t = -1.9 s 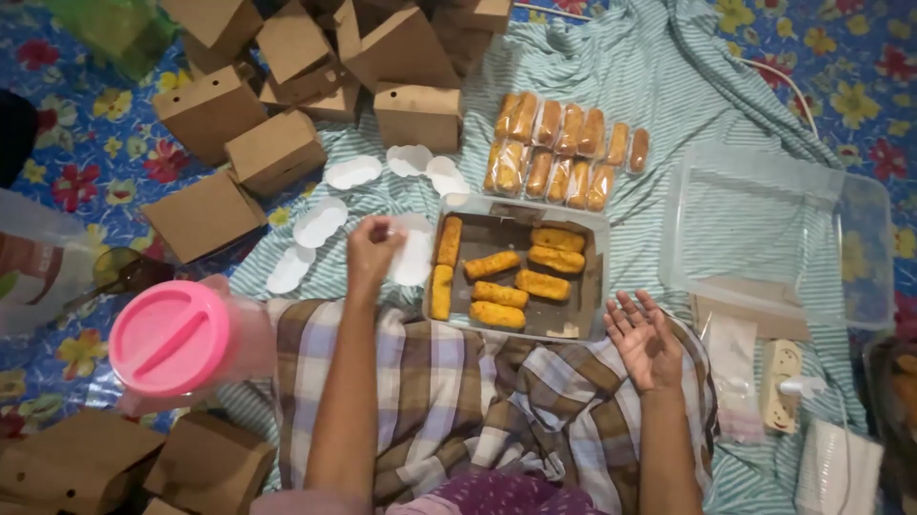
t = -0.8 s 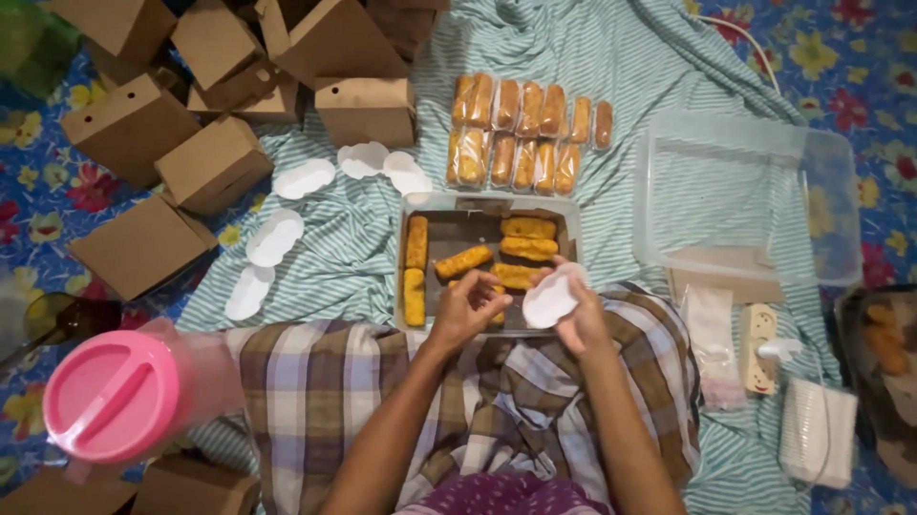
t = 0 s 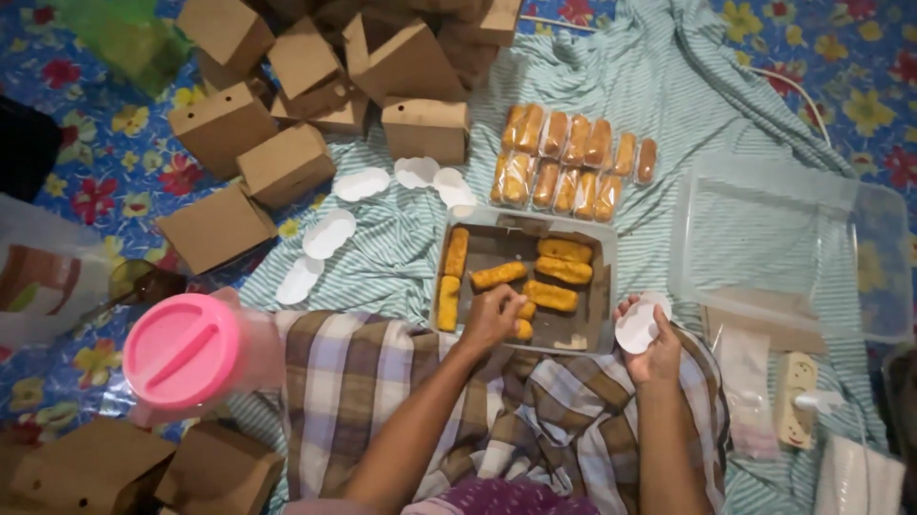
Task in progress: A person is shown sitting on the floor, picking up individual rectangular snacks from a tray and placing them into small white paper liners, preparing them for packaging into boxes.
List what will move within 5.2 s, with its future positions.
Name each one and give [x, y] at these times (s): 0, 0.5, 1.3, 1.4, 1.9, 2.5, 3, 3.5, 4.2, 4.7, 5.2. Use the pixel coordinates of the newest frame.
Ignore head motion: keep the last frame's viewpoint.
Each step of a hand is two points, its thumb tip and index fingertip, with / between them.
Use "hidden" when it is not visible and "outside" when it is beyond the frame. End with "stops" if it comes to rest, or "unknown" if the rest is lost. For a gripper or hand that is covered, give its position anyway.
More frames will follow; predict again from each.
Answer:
left hand: [525, 299]/[520, 306] [484, 269]/[481, 260] [481, 313]/[483, 308] [484, 318]/[483, 313] [492, 324]/[485, 317] [495, 298]/[496, 293] [500, 288]/[494, 268] [493, 273]/[483, 255] [484, 304]/[490, 297] [487, 297]/[491, 290] [482, 290]/[488, 265]
right hand: [657, 304]/[640, 296] [673, 308]/[642, 294] stops

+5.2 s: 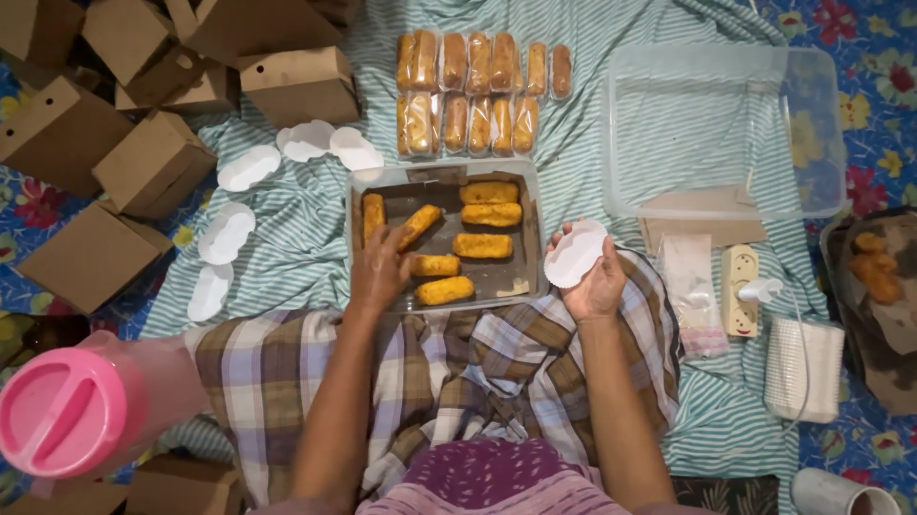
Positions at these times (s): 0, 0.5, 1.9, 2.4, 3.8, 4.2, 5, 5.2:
white paper liner: [575, 253] [574, 253] [573, 255] [553, 256] [503, 266] [482, 269] [509, 251] [511, 254]
golden breaded snack: [483, 246] [483, 246] [498, 254] [504, 243] [499, 271] [479, 275] [512, 252] [513, 255]
left hand: [409, 257]/[409, 229] [469, 261]/[468, 241] [492, 261]/[494, 247] [500, 268]/[496, 239] [495, 295]/[474, 254] [479, 302]/[464, 268] [505, 277]/[486, 263] [505, 279]/[490, 263]
right hand: [609, 235]/[579, 218] [609, 235]/[580, 217] [611, 236]/[576, 220] [604, 241]/[566, 219] [544, 253]/[496, 236] [514, 253]/[470, 242] [608, 271]/[583, 244] [635, 272]/[606, 248]

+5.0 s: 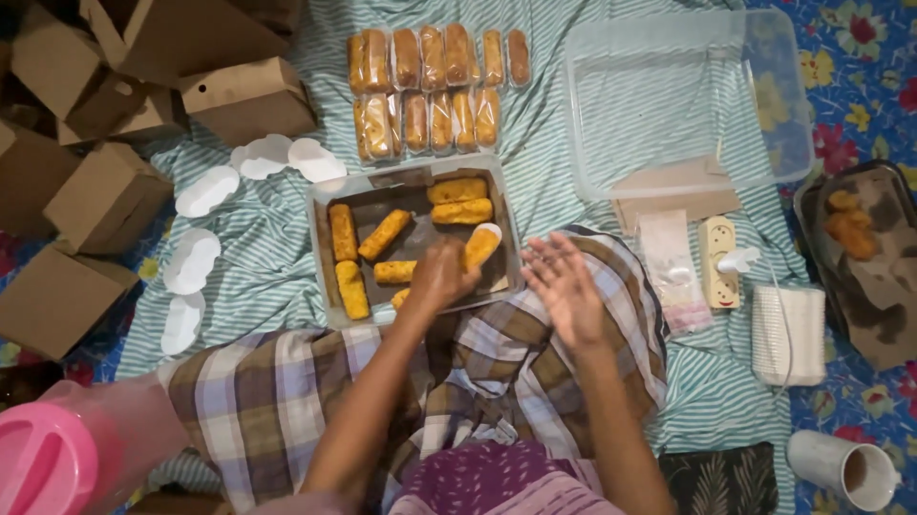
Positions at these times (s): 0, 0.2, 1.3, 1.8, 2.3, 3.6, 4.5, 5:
white paper liner: [483, 246] [485, 249] hidden hidden [455, 271] stops
golden breaded snack: [480, 249] [483, 252] [448, 276] stops
left hand: [481, 273]/[462, 260] [483, 275]/[466, 260] [419, 270]/[393, 222] [315, 257]/[385, 223] [273, 311]/[294, 242] [320, 268]/[395, 226] [316, 269]/[385, 228] [314, 262]/[372, 226]
right hand: [580, 258]/[553, 232] [607, 256]/[576, 234] [444, 264]/[462, 219] [410, 207]/[412, 162] [350, 279]/[359, 235] [376, 224]/[389, 179] [374, 245]/[384, 197] [316, 312]/[316, 252]

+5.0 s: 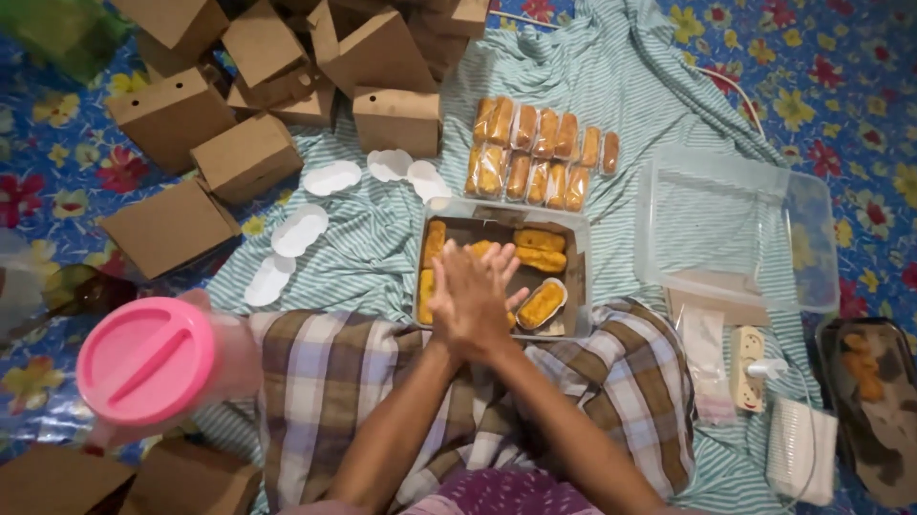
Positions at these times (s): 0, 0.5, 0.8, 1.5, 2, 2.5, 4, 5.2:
stack of white paper liners: [299, 230] [299, 230] [299, 230] [299, 230] [299, 230] [299, 230] [311, 229] [337, 229]
left hand: [434, 257]/[492, 242] [443, 265]/[510, 252] [431, 254]/[490, 241] [484, 271]/[487, 260] [478, 268]/[480, 270] [480, 262]/[486, 270] [291, 227]/[287, 228] [351, 249]/[346, 244]
right hand: [429, 299]/[445, 248] [482, 268]/[500, 230] [427, 334]/[443, 276] [634, 282]/[657, 252] [697, 288]/[706, 263] [612, 313]/[626, 304] [610, 380]/[636, 347] [695, 368]/[709, 359]

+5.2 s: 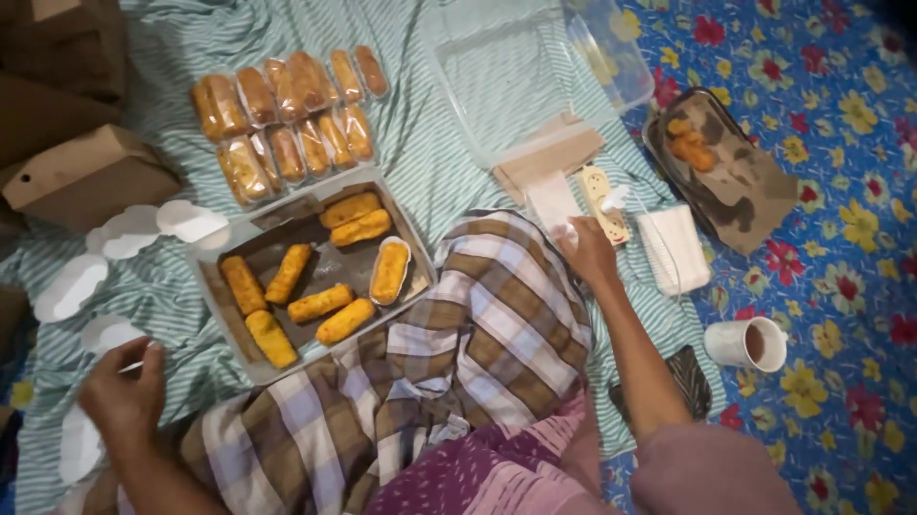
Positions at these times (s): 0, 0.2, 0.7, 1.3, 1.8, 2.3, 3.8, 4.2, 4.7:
small clear plastic bag: hidden hidden [563, 206] [589, 195] [463, 201] [325, 258] [375, 263] [381, 267] [368, 283]
left hand: [151, 347]/[143, 344] [165, 346]/[158, 342] [189, 334]/[180, 325] [187, 336]/[180, 331] [246, 308]/[240, 298] [327, 299]/[323, 285] [347, 315]/[346, 302] [321, 306]/[292, 278] [331, 308]/[306, 279]
right hand: [559, 236]/[568, 219] [542, 238]/[550, 223] [559, 232]/[562, 229] [598, 211]/[602, 208] [481, 210]/[479, 204] [373, 279]/[368, 275] [411, 220]/[387, 202] [409, 222]/[382, 206] [405, 231]/[376, 215]

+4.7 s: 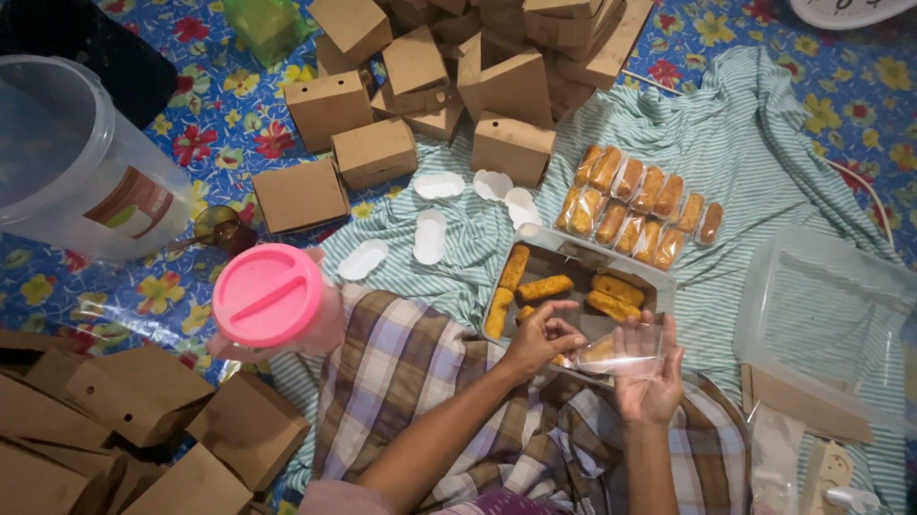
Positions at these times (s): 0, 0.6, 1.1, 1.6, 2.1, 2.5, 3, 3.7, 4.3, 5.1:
small clear plastic bag: [619, 351] [618, 350] [616, 351] [614, 348] [595, 348] [593, 349] [591, 350] [603, 349] stops
left hand: [583, 341]/[579, 308] [582, 337]/[580, 322] [579, 328]/[584, 331] [584, 346]/[582, 336] [587, 346]/[574, 344] [585, 346]/[583, 341] [582, 343]/[578, 336] [587, 341]/[565, 337] [583, 341]/[589, 331] [583, 346]/[596, 335]
right hand: [684, 346]/[669, 316] [679, 348]/[665, 318] [685, 350]/[671, 319] [665, 351]/[644, 324] [608, 350]/[615, 325] [602, 349]/[611, 326] [599, 350]/[609, 325] [597, 346]/[608, 326] [626, 346]/[617, 324] [646, 343]/[634, 318]

